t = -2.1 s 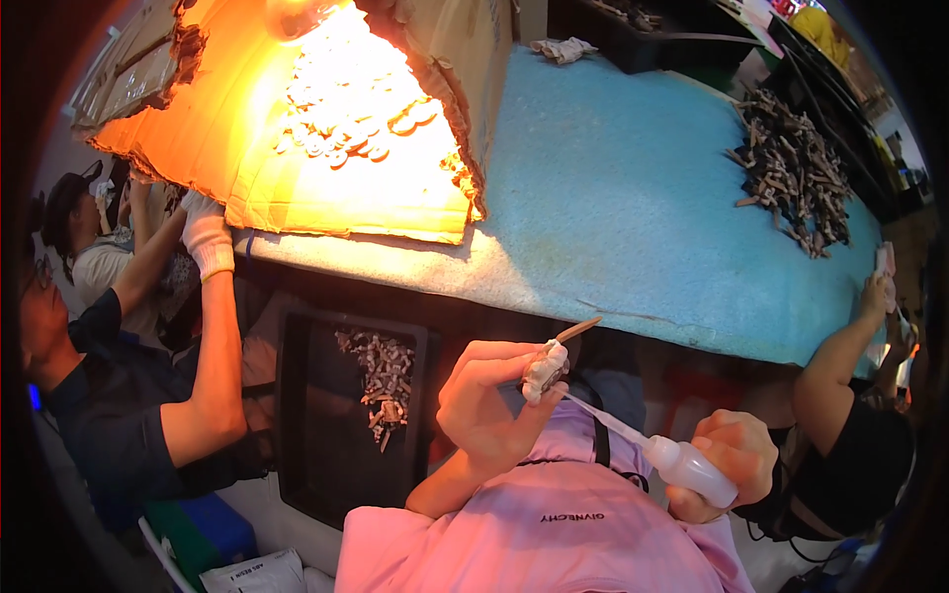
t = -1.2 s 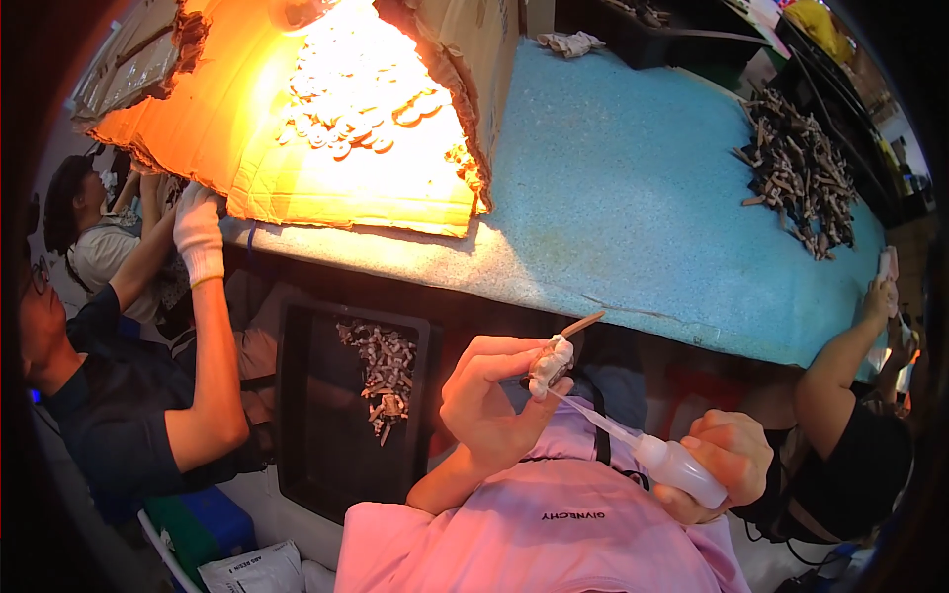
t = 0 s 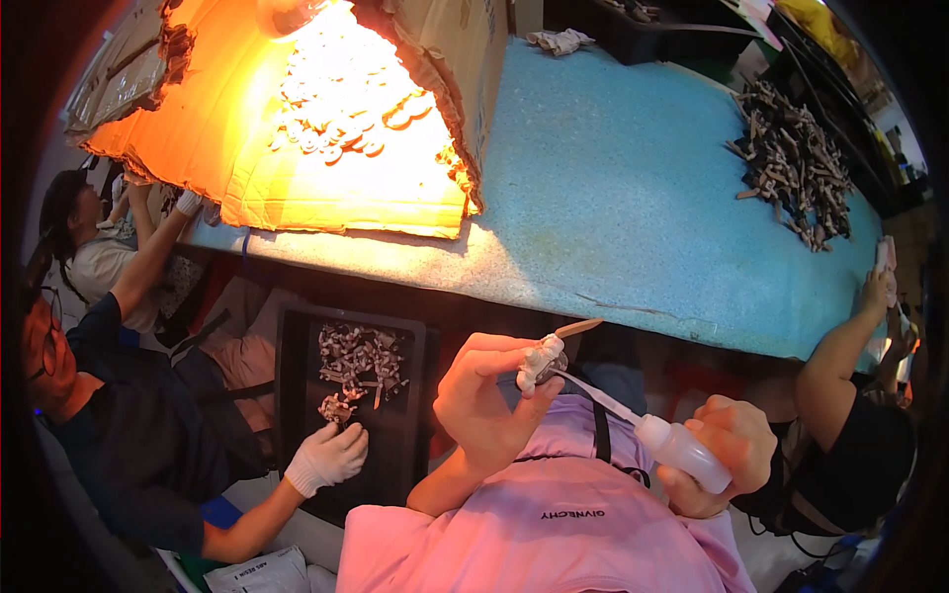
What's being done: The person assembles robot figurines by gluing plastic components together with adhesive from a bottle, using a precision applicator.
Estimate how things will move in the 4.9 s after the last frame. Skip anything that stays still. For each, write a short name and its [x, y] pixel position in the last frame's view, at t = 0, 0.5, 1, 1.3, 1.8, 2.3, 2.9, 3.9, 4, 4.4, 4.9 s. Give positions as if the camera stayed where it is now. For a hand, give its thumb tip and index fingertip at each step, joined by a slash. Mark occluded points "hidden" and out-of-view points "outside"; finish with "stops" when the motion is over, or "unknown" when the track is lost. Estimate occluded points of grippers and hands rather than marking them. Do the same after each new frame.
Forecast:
translucent glue bottle with long nozzle: [681, 452] [686, 449] [717, 275] [650, 164] [626, 132] stops
gray robot figurine with tan sword: [543, 363] [542, 363] [530, 351] [491, 355] [468, 365] [423, 381] [416, 387] [557, 342] stops
left hand: [558, 382]/[527, 356] [556, 382]/[527, 358] [539, 369]/[521, 350] [496, 370]/[481, 357] [477, 378]/[460, 374] [432, 398]/[417, 388] [426, 403]/[411, 395] [544, 348]/[535, 338] [546, 346]/[539, 337] [537, 343]/[533, 334] [535, 347]/[535, 339]
right hand: [644, 468]/[690, 434] [649, 467]/[699, 427] [725, 280]/[707, 256] [649, 177]/[654, 158] [656, 168]/[658, 146] [428, 161]/[419, 159] [404, 141]/[399, 146] [604, 351]/[594, 330] [602, 349]/[591, 329] [593, 347]/[596, 320] [587, 359]/[605, 325]

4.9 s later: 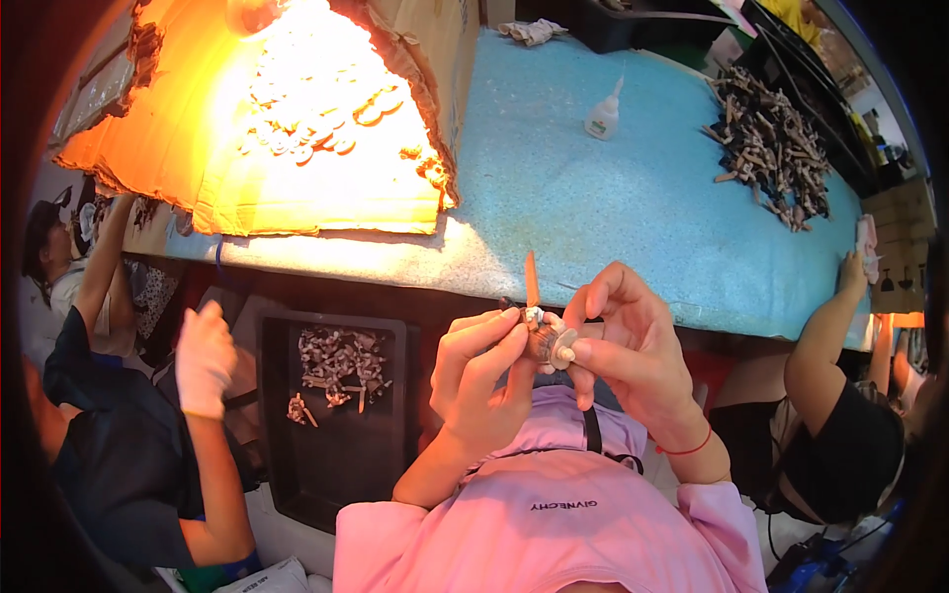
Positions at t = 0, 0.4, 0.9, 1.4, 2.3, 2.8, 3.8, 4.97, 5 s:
gray robot figurine with tan sword: [543, 338] [551, 337] [560, 336] [578, 355] [591, 352] [600, 357] [580, 332] [586, 346] [586, 346]
small beige robot head and collar piece: [562, 350] [570, 350] [582, 354] [594, 378] [607, 377] [614, 382] [589, 360] [559, 337] [558, 337]
left hand: [521, 339]/[521, 332] [532, 344]/[525, 327] [548, 366]/[537, 311] [573, 384]/[564, 330] [572, 379]/[590, 322] [579, 387]/[603, 329] [571, 364]/[576, 300] [515, 314]/[588, 323] [515, 315]/[587, 322]
right hand: [577, 349]/[592, 313] [579, 350]/[598, 317] [590, 352]/[597, 316] [608, 361]/[610, 325] [610, 369]/[604, 270] [620, 378]/[604, 275] [603, 353]/[597, 256] [604, 356]/[614, 315] [605, 356]/[614, 314]

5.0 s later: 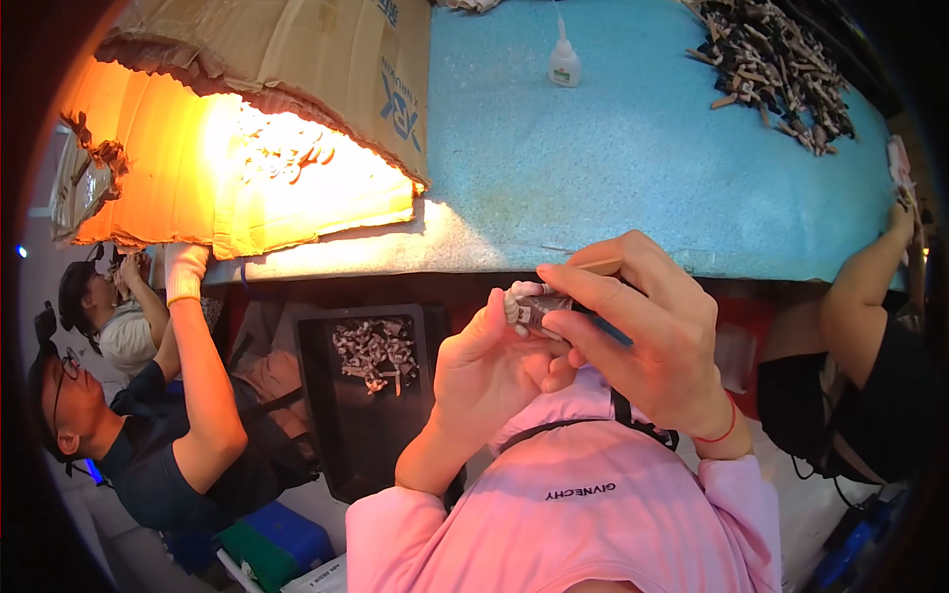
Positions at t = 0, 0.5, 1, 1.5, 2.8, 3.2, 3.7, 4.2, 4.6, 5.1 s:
gray robot figurine with tan sword: [544, 311] [548, 318] [539, 337] [558, 344] [601, 315] [616, 304] [618, 302] [607, 300] [613, 303] [595, 328]
small beige robot head and collar piece: [512, 305] [512, 318] [532, 361] [565, 375] [602, 338] [619, 326] [625, 318] [618, 320] [624, 324] [602, 351]
left hand: [477, 287]/[549, 285] [470, 317]/[559, 300] [581, 389]/[547, 284] [594, 385]/[554, 294] [600, 338]/[603, 274] [611, 335]/[617, 267] [617, 331]/[610, 259] [619, 333]/[603, 264] [621, 343]/[603, 273] [608, 358]/[595, 288]
right hand: [565, 321]/[555, 274] [570, 336]/[566, 277] [574, 366]/[582, 226] [574, 371]/[555, 248] [615, 336]/[630, 210] [625, 327]/[641, 208] [626, 318]/[643, 202] unknown

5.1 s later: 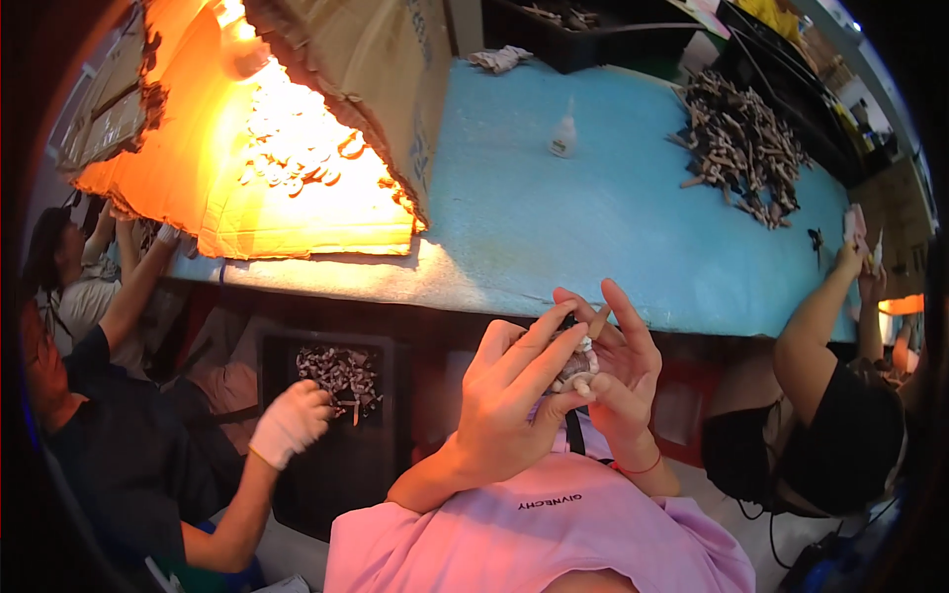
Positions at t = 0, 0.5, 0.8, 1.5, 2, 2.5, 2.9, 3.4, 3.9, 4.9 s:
gray robot figurine with tan sword: [575, 365] [555, 359] [555, 356] [566, 349] [575, 358] [579, 389] [587, 395] [598, 394] [587, 342] hidden
small beige robot head and collar piece: [580, 384] [542, 377] [520, 347] [537, 340] [540, 345] [559, 399] [586, 414] [597, 417] [564, 345] hidden
left hand: [582, 392]/[581, 331] [569, 397]/[565, 328] [497, 343]/[570, 332] [507, 323]/[568, 327] [506, 328]/[577, 339] [563, 412]/[598, 356] [592, 436]/[607, 361] [594, 427]/[616, 357] [577, 369]/[591, 307] [558, 369]/[580, 348]

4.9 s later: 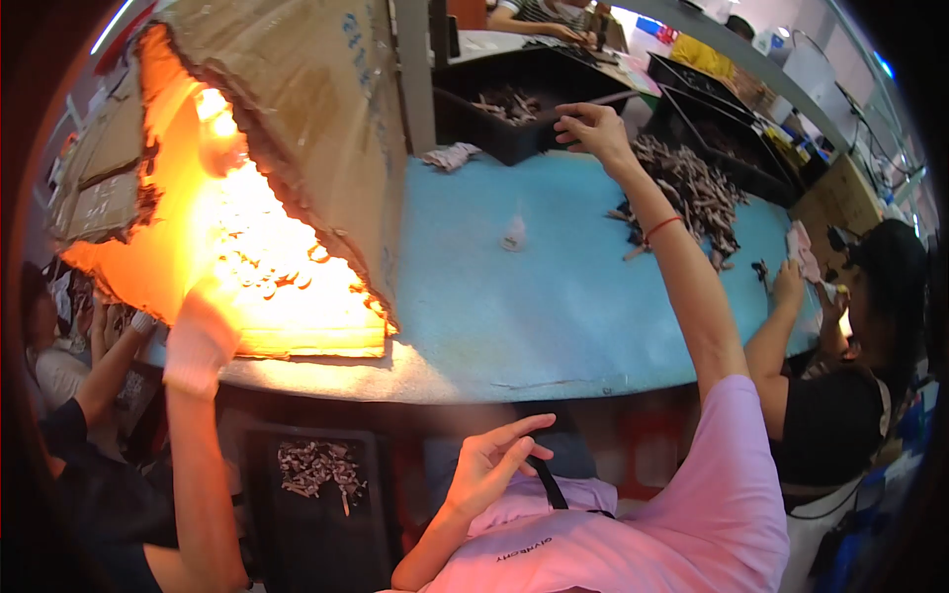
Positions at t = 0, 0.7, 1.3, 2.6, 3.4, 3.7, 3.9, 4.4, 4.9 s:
translucent glue bottle with long nozzle: [513, 233] [513, 233] [513, 233] [513, 233] [529, 293] [584, 416] [582, 454] [562, 479] [562, 477]
gray robot figurine with tan sword: hidden hidden [610, 272] [481, 392] [445, 416] [448, 415] [443, 422] stops
left hand: [529, 443]/[546, 421] [550, 450]/[567, 429] [547, 453]/[566, 432] [478, 408]/[485, 387] [449, 429]/[448, 405] [457, 427]/[437, 401] [449, 430]/[425, 407] stops
right hand: [562, 121]/[557, 112] [645, 245]/[642, 220] [626, 277]/[615, 267] [540, 366]/[541, 322] [525, 299]/[523, 282] [582, 435]/[588, 402] [580, 481]/[592, 435] [553, 514]/[579, 457] [542, 501]/[571, 458]

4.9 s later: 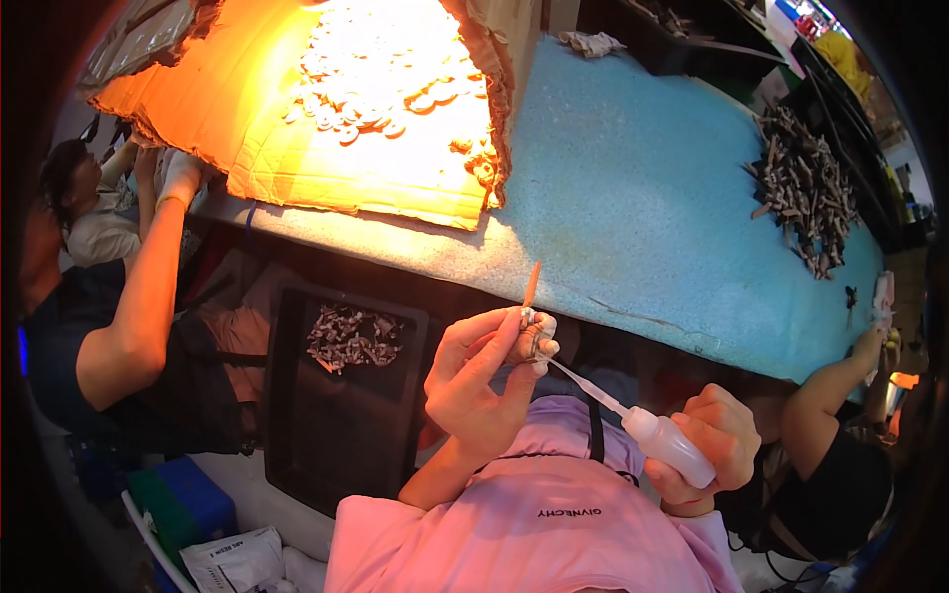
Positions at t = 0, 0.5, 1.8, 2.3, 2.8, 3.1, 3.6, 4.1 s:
translucent glue bottle with long nozzle: [667, 446] [666, 447] [678, 442] [674, 447] [685, 440] [674, 443] stops
gray robot figurine with tan sword: [537, 338] [537, 341] [538, 360] stops
left hand: [536, 346]/[525, 312] [535, 348]/[525, 314] [540, 369]/[529, 326] [539, 363]/[529, 327] [547, 368]/[537, 330] stops
right hand: [623, 462]/[675, 424] [632, 481]/[678, 425] [650, 468]/[684, 422] [641, 488]/[685, 425] [658, 486]/[692, 426] [640, 467]/[683, 424] [639, 484]/[684, 423] [638, 469]/[681, 422]

